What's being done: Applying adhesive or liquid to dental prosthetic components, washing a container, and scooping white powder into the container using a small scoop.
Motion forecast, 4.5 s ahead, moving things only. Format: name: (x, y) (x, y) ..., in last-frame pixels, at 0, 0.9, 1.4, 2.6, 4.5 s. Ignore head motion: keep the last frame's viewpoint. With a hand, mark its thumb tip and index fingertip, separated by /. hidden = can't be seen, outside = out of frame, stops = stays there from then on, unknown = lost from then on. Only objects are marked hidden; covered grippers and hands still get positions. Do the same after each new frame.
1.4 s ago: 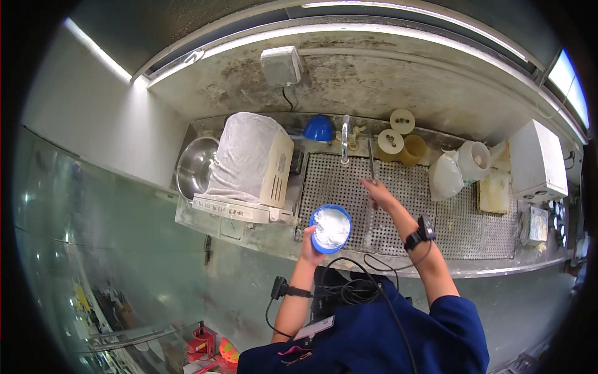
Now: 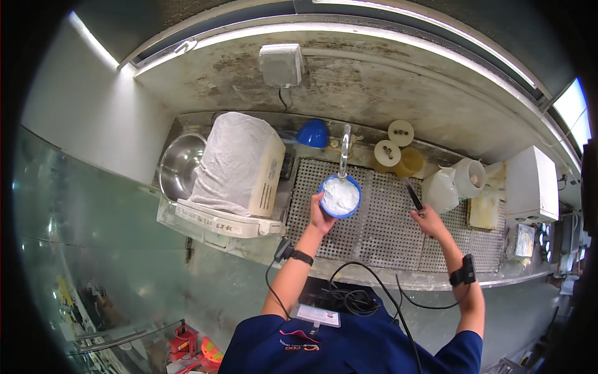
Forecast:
blue mixing bowl of white powder: (340, 196) (347, 218) (339, 209) (345, 206) (345, 208)
metal spatula with brown handle: (418, 203) (365, 211) (358, 208) (365, 193) (364, 191)
left hand: (320, 192)/(336, 186) (328, 212)/(344, 204) (321, 207)/(338, 195) (326, 203)/(344, 194) (325, 204)/(343, 194)
right hand: (412, 216)/(418, 217) (369, 211)/(382, 208) (362, 209)/(376, 206) (372, 194)/(377, 191) (368, 192)/(381, 189)

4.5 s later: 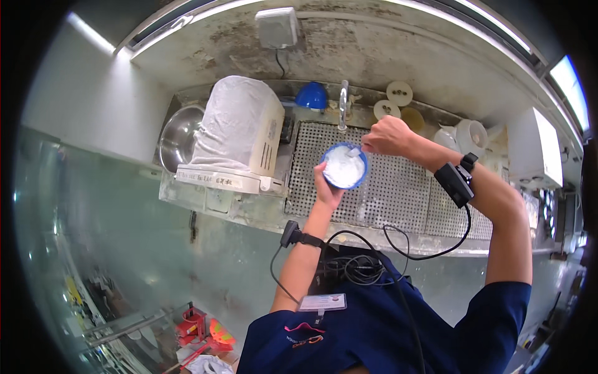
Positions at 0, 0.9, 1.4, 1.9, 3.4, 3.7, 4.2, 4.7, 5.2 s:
blue mixing bowl of white powder: (344, 166) (337, 157) (344, 170) (340, 149) (338, 176) stops
metal spatula with brown handle: (362, 147) (363, 143) (368, 156) (362, 139) (371, 163) stops
left hand: (323, 163)/(341, 154) (319, 154)/(334, 147) (324, 165)/(342, 157) (320, 143)/(337, 136) (314, 178)/(335, 163) stops
right hand: (365, 147)/(379, 144) (377, 142)/(383, 143) (378, 155)/(387, 153) (373, 145)/(377, 147) (471, 249)/(463, 230) (463, 267)/(452, 249) (463, 282)/(453, 264) (466, 291)/(457, 275) (472, 299)/(463, 285)

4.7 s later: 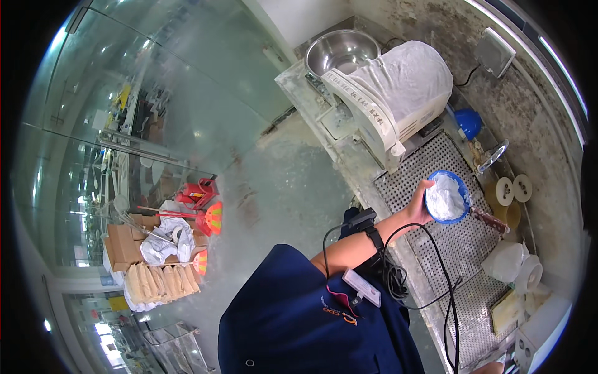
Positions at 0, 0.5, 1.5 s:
metal spatula with brown handle: (476, 213) (475, 217) (473, 230)
right hand: (470, 367)/(484, 349) outside/(482, 360) (489, 349)/(507, 330)

